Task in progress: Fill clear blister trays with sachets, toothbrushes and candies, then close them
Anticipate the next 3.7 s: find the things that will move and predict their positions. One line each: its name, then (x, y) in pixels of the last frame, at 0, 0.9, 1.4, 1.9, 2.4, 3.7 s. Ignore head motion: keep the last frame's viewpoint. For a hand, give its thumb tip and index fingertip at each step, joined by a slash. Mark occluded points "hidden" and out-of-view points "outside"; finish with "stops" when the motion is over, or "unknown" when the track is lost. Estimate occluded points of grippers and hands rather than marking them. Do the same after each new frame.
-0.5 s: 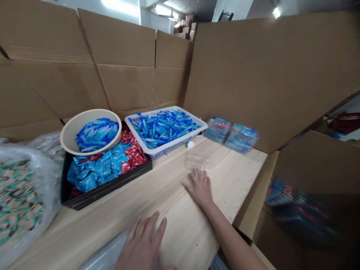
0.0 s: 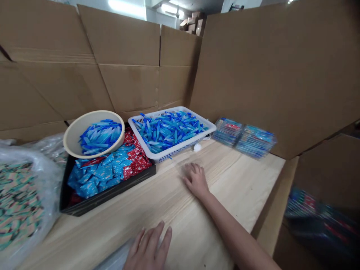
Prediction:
clear plastic blister tray: (188, 165) (195, 174) stops
clear plastic blister tray: hidden outside outside (176, 225) (199, 232) (220, 234)
right hand: (184, 178)/(185, 170) outside outside (221, 197)/(224, 201) (211, 237)/(213, 230) outside

